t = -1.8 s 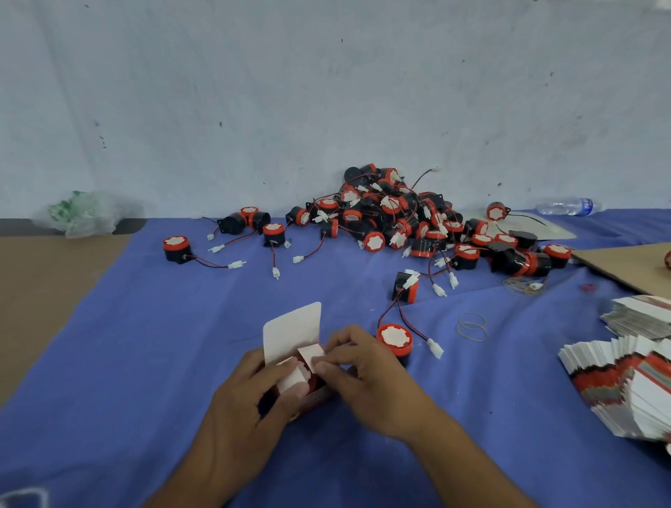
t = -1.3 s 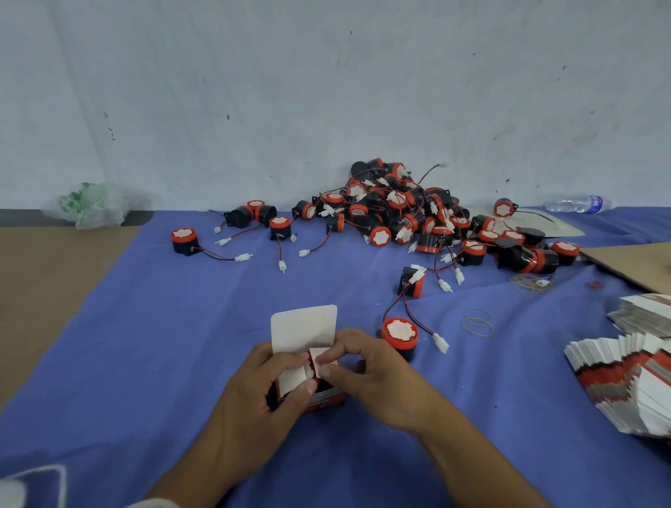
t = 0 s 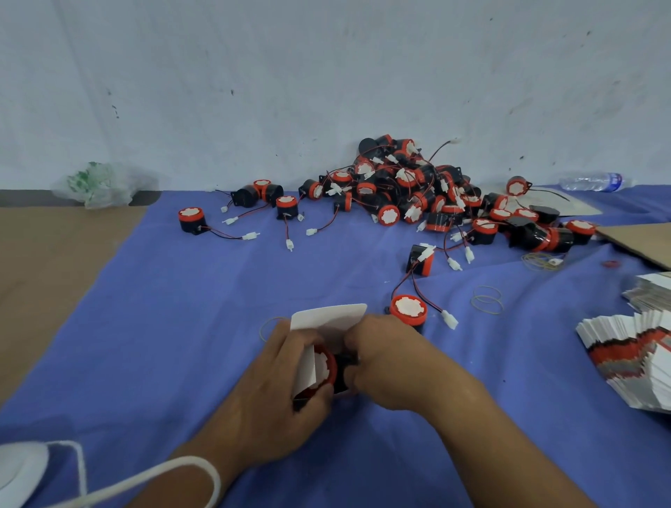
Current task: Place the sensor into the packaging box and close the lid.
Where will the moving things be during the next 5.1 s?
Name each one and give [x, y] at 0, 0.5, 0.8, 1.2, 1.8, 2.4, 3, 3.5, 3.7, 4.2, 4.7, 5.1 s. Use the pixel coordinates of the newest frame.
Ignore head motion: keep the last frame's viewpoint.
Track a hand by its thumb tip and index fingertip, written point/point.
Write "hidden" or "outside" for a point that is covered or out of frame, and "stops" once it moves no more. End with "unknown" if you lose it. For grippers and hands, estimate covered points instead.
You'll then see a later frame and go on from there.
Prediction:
red and white packaging box: [323, 363] [314, 349] [320, 352] [320, 344] [320, 349] [319, 358] [330, 360] [325, 359] [322, 359] [327, 355] [323, 359] [321, 362]
red and black wired sensor: [325, 368] [318, 351] [319, 355] [385, 223] [320, 341] [318, 351] [332, 363] [341, 368] hidden hidden hidden hidden
left hand: [325, 380]/[332, 341] [329, 378]/[319, 321] [337, 391]/[313, 332] [333, 383]/[300, 312] [329, 383]/[307, 306] [341, 380]/[328, 322] [327, 372]/[350, 354] [331, 366]/[347, 353] [330, 364]/[352, 323] [333, 367]/[346, 340] [340, 367]/[350, 345] [332, 373]/[355, 342]
right hand: [354, 363]/[352, 361] [350, 338]/[333, 334] [367, 352]/[357, 352] [387, 253]/[369, 247] [363, 322]/[351, 333] [364, 347]/[360, 360] [412, 354]/[394, 344] [333, 327]/[337, 342] [314, 330]/[320, 345] [357, 331]/[343, 329] [347, 349]/[346, 359] [309, 362]/[347, 368]

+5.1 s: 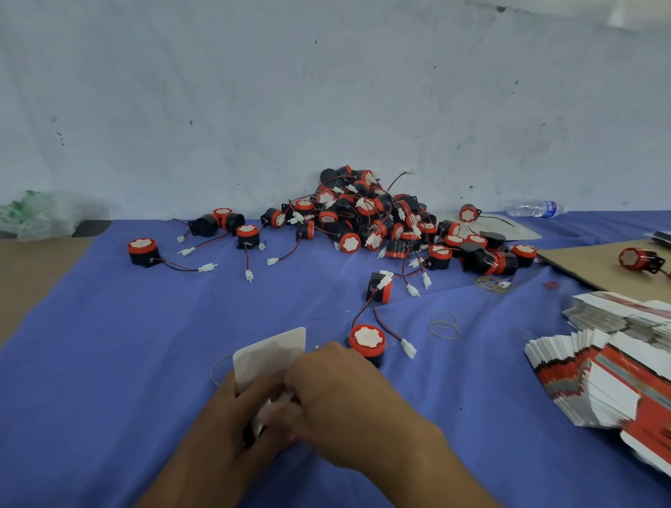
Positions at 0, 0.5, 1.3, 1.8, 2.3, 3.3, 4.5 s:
red and white packaging box: [273, 406] [275, 401] [282, 401] [278, 399] stops
red and black wired sensor: hidden hidden [287, 404] [283, 402] [279, 391] hidden hidden
left hand: [284, 418]/[308, 382] [303, 427]/[305, 380] [295, 418]/[294, 394] [303, 416]/[299, 371] [281, 408]/[268, 383] [278, 411]/[274, 374] [264, 409]/[275, 381]
right hand: [259, 407]/[300, 411] [303, 381]/[309, 391] [306, 365]/[287, 371] [312, 387]/[302, 395] [295, 380]/[311, 373] [297, 394]/[274, 374] [282, 407]/[278, 401]

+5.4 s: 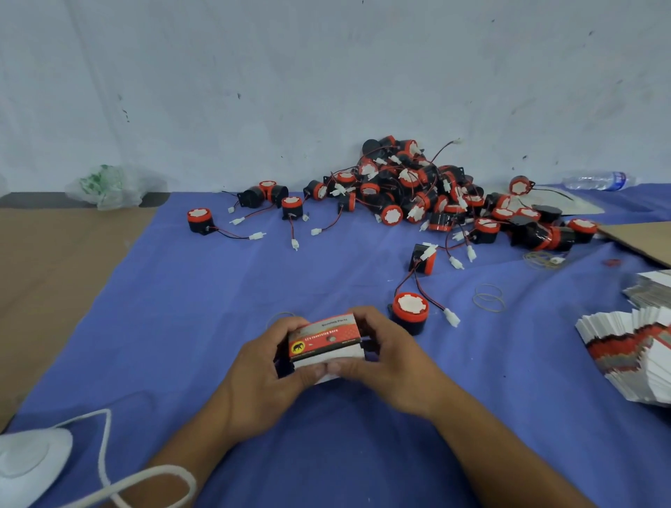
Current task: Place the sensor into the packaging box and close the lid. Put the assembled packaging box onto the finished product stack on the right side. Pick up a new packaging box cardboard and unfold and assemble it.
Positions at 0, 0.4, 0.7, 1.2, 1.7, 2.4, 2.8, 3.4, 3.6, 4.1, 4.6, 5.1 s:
fanned stack of flat box blanks: [634, 354] [634, 354] [634, 354] [634, 354] [602, 363] [625, 373] stops
red and white packaging box: hidden outside outside outside [558, 351] [573, 348] outside [350, 346] [366, 362] [373, 372] [358, 357] [394, 392]
left hand: [327, 366]/[318, 329] [314, 365]/[319, 353] [315, 370]/[321, 366] [312, 370]/[319, 366] [313, 365]/[321, 365] [311, 362]/[320, 363] [313, 365]/[324, 362] [334, 353]/[340, 373] [363, 399]/[364, 366] [374, 415]/[340, 299] [335, 376]/[348, 299] [344, 412]/[361, 343]

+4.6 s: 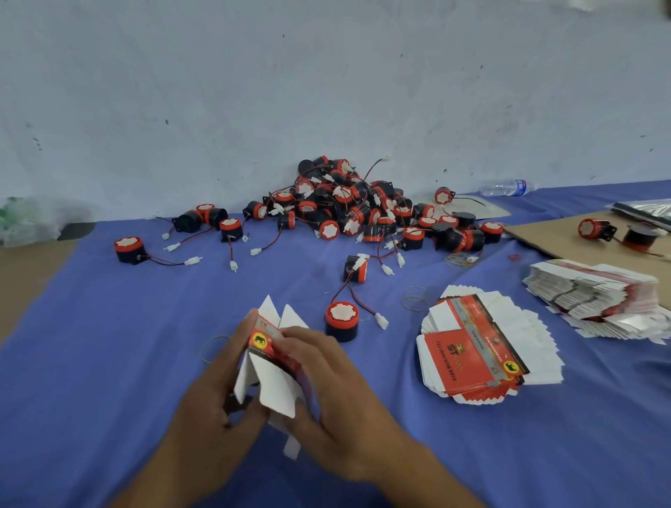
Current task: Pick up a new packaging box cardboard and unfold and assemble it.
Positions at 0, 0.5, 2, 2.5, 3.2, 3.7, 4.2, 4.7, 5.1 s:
red and white packaging box: [273, 367] [304, 393] [303, 387] [268, 374] [267, 363] [278, 374] [282, 373] [275, 375] [290, 386]
left hand: [265, 390]/[264, 314] [265, 421]/[285, 354] [299, 425]/[294, 347] [246, 353]/[272, 333] [300, 394]/[263, 321] [298, 412]/[266, 329] [299, 390]/[266, 337] [301, 401]/[261, 333] [306, 414]/[279, 343]
right hand: [281, 391]/[277, 332] [305, 371]/[302, 340] [308, 357]/[293, 349] [301, 342]/[270, 341] [300, 340]/[271, 330] [278, 378]/[270, 336] [285, 364]/[273, 337] [282, 359]/[273, 325] [285, 381]/[277, 343]

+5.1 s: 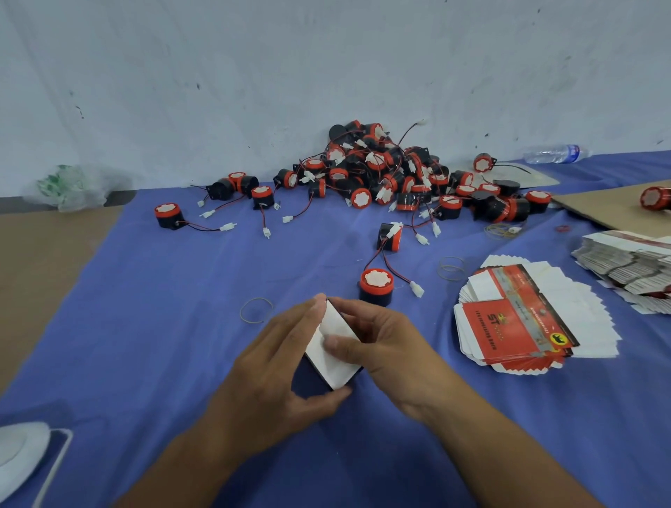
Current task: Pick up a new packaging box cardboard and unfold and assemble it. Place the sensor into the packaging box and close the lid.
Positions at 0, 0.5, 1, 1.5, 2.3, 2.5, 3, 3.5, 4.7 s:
red and white packaging box: [332, 344] [334, 317] [329, 333] [318, 334] [323, 342] [324, 340] [324, 351] [324, 348] [328, 336]
red and black wired sensor: [375, 287] [375, 287] [375, 287] [375, 287] [401, 243] [447, 250] [340, 334] [323, 350] hidden
left hand: [346, 372]/[318, 303] [325, 358]/[314, 285] [326, 354]/[292, 353] [318, 367]/[296, 336] [316, 380]/[306, 332] [316, 379]/[306, 332] [319, 381]/[315, 330] [301, 335]/[313, 343] [303, 347]/[292, 301]
right hand: [324, 341]/[315, 304] [329, 354]/[314, 295] [343, 389]/[357, 358] [366, 302]/[381, 268] [390, 263]/[416, 229] [453, 234]/[453, 232] [367, 343]/[328, 323] [325, 340]/[322, 338] [306, 366]/[305, 360]

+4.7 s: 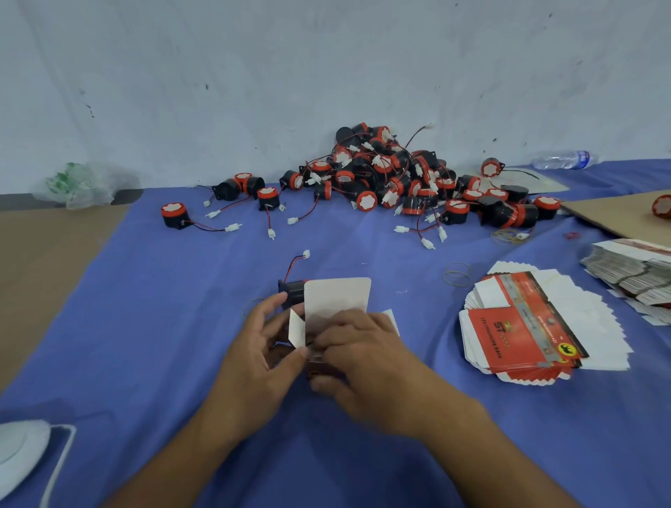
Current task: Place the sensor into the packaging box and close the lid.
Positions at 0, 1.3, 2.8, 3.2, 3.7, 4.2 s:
red and white packaging box: [331, 340] [352, 340] [331, 351] [335, 351] [335, 352] [330, 350]
left hand: [306, 351]/[296, 304] [343, 357]/[349, 328] [317, 353]/[322, 340] [315, 350]/[305, 326] [306, 348]/[321, 329] [312, 351]/[324, 328]
right hand: [309, 370]/[308, 364] [349, 337]/[355, 345] [338, 345]/[324, 322] [342, 345]/[329, 322] [348, 345]/[328, 325] [348, 341]/[333, 325]

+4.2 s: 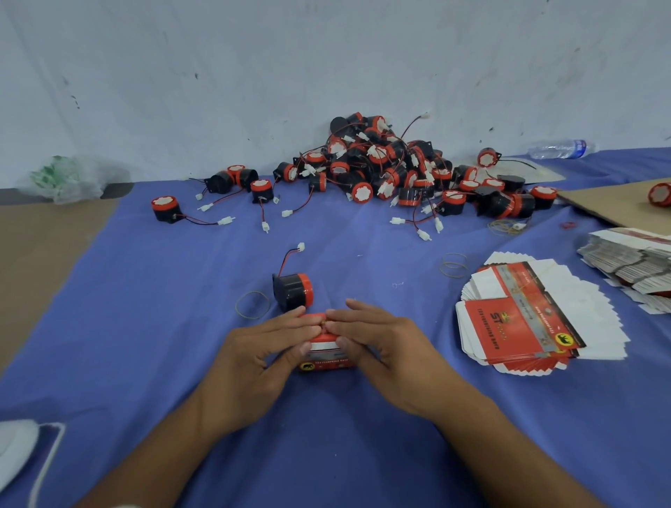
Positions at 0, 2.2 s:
left hand: [306, 345]/[319, 321] [299, 362]/[314, 356]
right hand: [344, 334]/[328, 318] outside

